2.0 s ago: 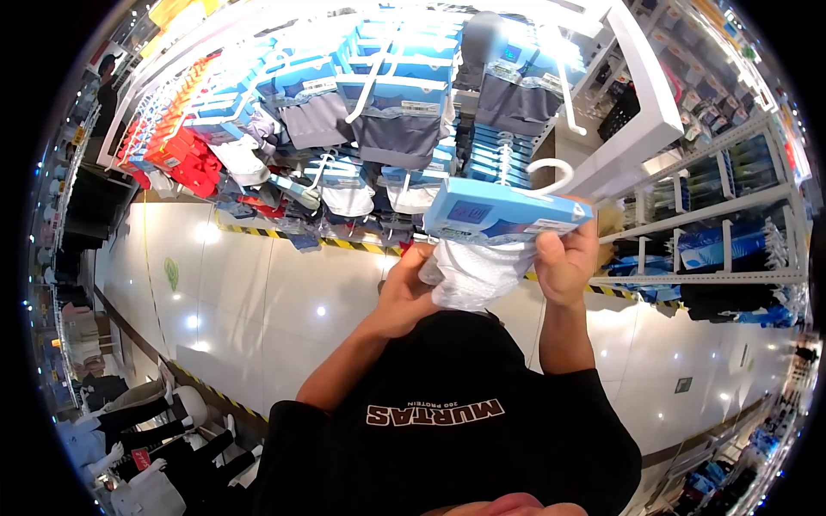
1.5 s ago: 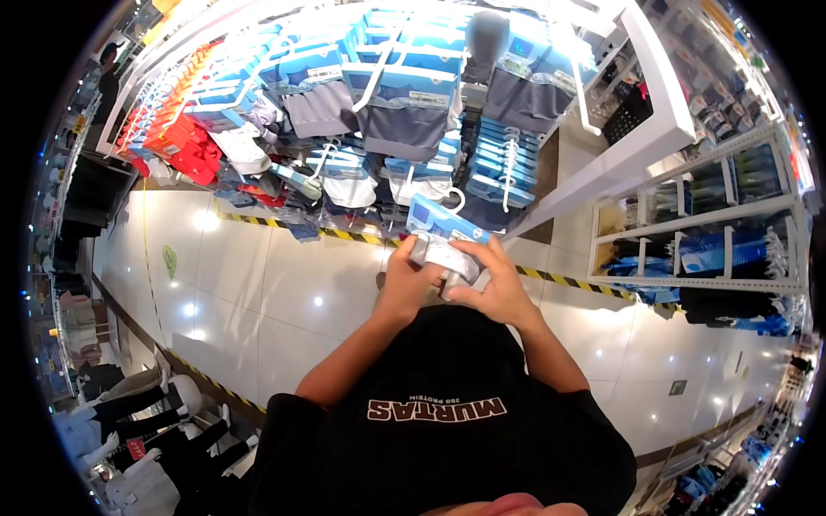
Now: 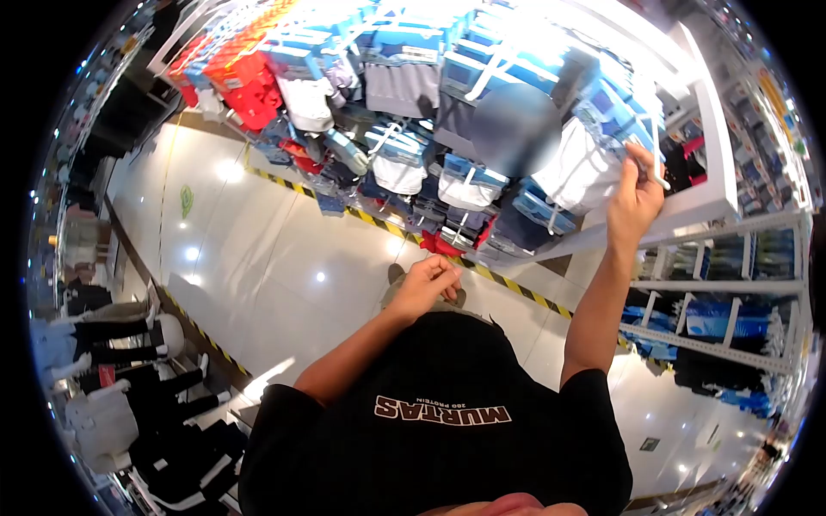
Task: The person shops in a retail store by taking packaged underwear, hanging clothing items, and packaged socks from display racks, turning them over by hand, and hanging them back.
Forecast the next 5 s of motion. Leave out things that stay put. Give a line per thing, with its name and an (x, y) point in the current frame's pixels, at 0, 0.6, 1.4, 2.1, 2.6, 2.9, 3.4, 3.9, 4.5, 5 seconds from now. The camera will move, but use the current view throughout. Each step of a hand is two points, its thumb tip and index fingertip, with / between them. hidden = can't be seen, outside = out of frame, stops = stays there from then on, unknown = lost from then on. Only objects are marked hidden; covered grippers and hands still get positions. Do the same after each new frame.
white underwear pack with blue header: (398, 166) (398, 166) (383, 183) (335, 207) (314, 188) (321, 193) (321, 200) (347, 185) (354, 155) (354, 155)
left hand: (458, 270)/(456, 277) (371, 193)/(362, 179) (354, 172)/(356, 168) (306, 221)/(317, 222) (290, 170)/(299, 185) (293, 175)/(302, 190) (292, 186)/(309, 190) (312, 206)/(321, 207) (305, 207)/(312, 210) (303, 206)/(311, 209)
right hand: (629, 159)/(629, 145) (505, 238)/(506, 230) (393, 208)/(415, 188) (340, 184)/(350, 169) (292, 213)/(304, 193) (326, 196)/(324, 201) (327, 200)/(324, 200) (363, 188)/(384, 170) (397, 163)/(419, 149) (378, 64)/(438, 48)

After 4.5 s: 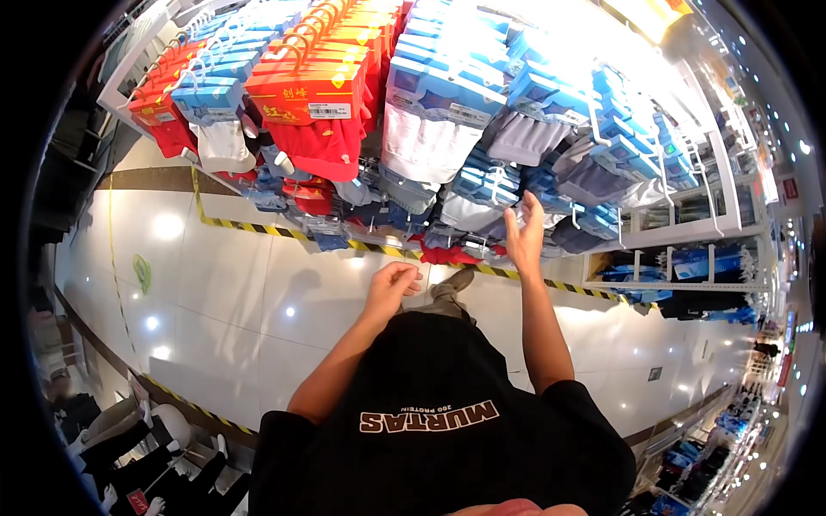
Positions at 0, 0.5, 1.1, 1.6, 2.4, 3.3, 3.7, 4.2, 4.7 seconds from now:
gray underwear pack with blue header: (532, 125) (533, 124) (568, 217) (470, 270) (445, 266) (532, 206) (534, 126) stops
pale lilac underwear pack with blue header: (432, 129) (432, 129) (432, 129) (432, 129) (432, 129) (432, 129) (432, 129) (432, 129) (448, 123)
left hand: (413, 271)/(417, 271) (411, 271)/(415, 271) (426, 280)/(429, 270) (434, 280)/(435, 285) (413, 257)/(431, 265) (405, 263)/(412, 267) (410, 270)/(414, 274) (401, 273)/(408, 278) (397, 283)/(404, 287)
right hand: (511, 210)/(529, 194) (553, 125)/(588, 114) (607, 222)/(611, 198) (496, 251)/(506, 223) (471, 259)/(456, 253) (556, 218)/(553, 206) (561, 132)/(557, 121) (489, 163)/(515, 138) (475, 119)/(474, 103)

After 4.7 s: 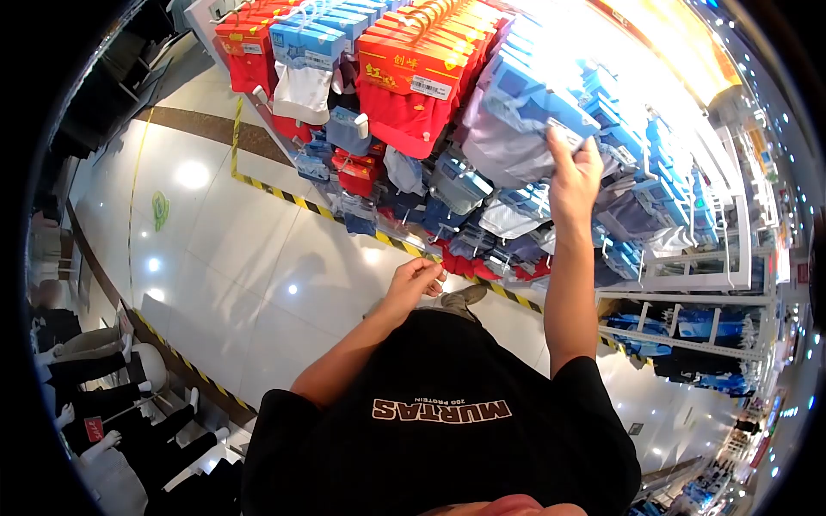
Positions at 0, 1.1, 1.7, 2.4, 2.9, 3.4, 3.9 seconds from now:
pale lilac underwear pack with blue header: (525, 132) (475, 250) (463, 252) (467, 249) (533, 141) (506, 131) (506, 131)
left hand: (437, 267)/(442, 273) (465, 253)/(471, 259) (445, 238)/(460, 245) (434, 250)/(443, 252) (435, 264)/(437, 271) (423, 262)/(426, 267) (425, 262)/(427, 268)
right hand: (556, 132)/(556, 119) (470, 279)/(482, 252) (467, 268)/(473, 252) (493, 260)/(495, 242) (559, 149)/(554, 134) (493, 182)/(499, 160) (464, 194)/(475, 180)

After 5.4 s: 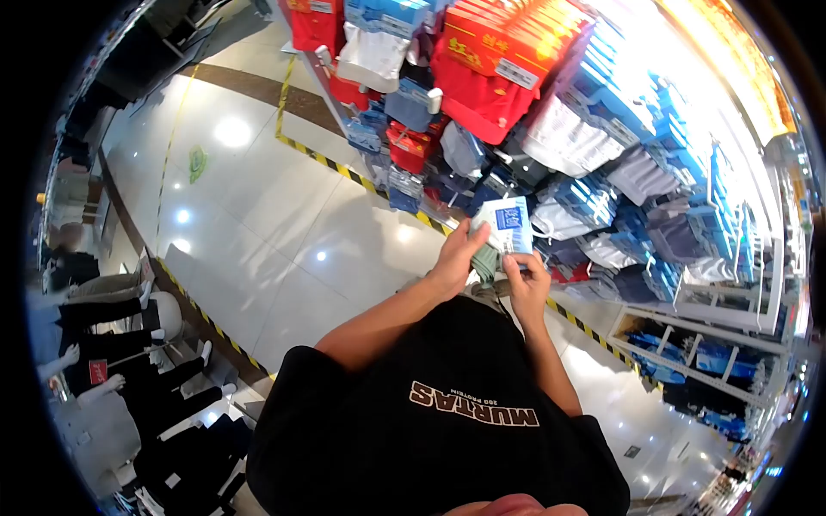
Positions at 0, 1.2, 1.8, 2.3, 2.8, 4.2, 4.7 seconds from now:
green striped underwear pack: (498, 239) (513, 249) (523, 229) (534, 212) (515, 174) hidden hidden
light gray underwear pack with blue header: (463, 151) (463, 151) (463, 151) (463, 151) (463, 151) (416, 170) (371, 156)
left hand: (484, 222)/(493, 223) (486, 239)/(490, 235) (472, 238)/(475, 241) (447, 247)/(450, 249) (420, 253)/(424, 256) (394, 178)/(401, 172) (370, 147)/(360, 170)
right hand: (501, 263)/(507, 259) (535, 264)/(522, 254) (539, 250)/(538, 244) (556, 225)/(552, 217) (532, 188)/(528, 181) (441, 170)/(443, 168) (352, 175)/(367, 165)

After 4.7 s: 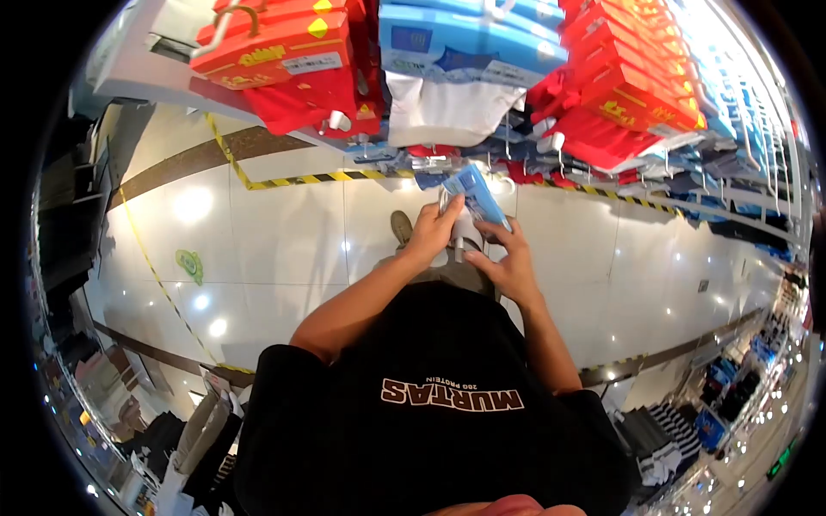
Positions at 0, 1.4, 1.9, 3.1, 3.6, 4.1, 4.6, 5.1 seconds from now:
light gray underwear pack with blue header: (472, 210) (517, 215) (540, 226) (544, 150) (531, 146) stops
slate blue underwear pack: (467, 122) (467, 122) (467, 122) (416, 102) (464, 169) (506, 252) (531, 245) (521, 244)
left hand: (460, 198)/(461, 225) (491, 232)/(491, 229) (526, 231)/(525, 215) (388, 106)/(387, 89) (446, 173)/(435, 165) (489, 246)/(484, 233) (510, 253)/(510, 247) (500, 222)/(509, 225)
right hand: (476, 247)/(480, 226) (548, 233)/(540, 229) (569, 238)/(584, 208) (553, 176)/(565, 164) (557, 227)/(558, 214) (530, 247)/(533, 216) (560, 232)/(572, 205) (525, 266)/(530, 252)

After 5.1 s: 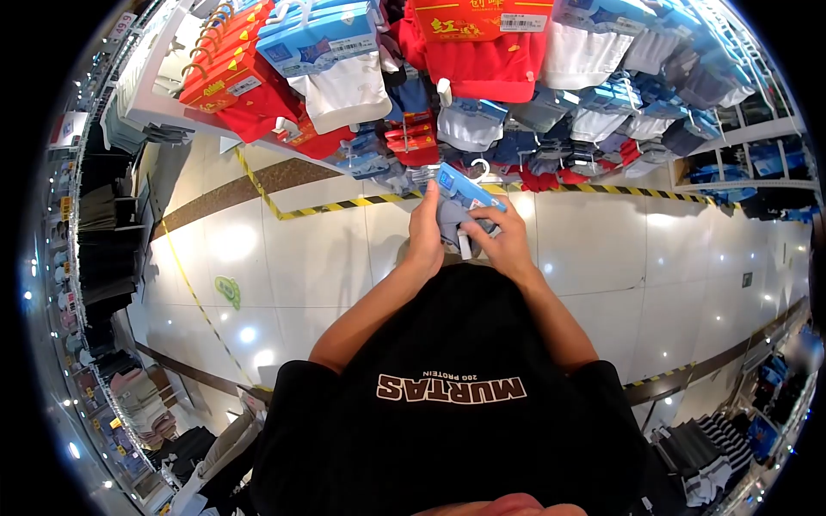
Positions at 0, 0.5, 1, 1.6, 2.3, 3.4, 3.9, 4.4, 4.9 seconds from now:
slate blue underwear pack: (463, 206) (449, 197) (404, 128) (399, 125) hidden hidden hidden hidden hidden
red underwear pack with red header: (319, 139) (319, 139) (319, 139) (319, 139) (313, 131) (292, 202) (286, 209) (298, 201) (324, 149)
left hand: (434, 187)/(450, 191) (408, 197)/(429, 201) (399, 233)/(401, 234) (374, 238)/(379, 238) (293, 235)/(301, 234) (255, 209)/(270, 207) (253, 213)/(261, 209) (259, 210)/(269, 213) (271, 218)/(280, 220)
right hand: (466, 226)/(472, 213) (465, 194)/(453, 181) (417, 131)/(421, 106) (413, 142)/(426, 125) (300, 137)/(314, 119) (264, 220)/(271, 203) (263, 223)/(273, 210) (285, 204)/(290, 203) (306, 150)/(312, 129)

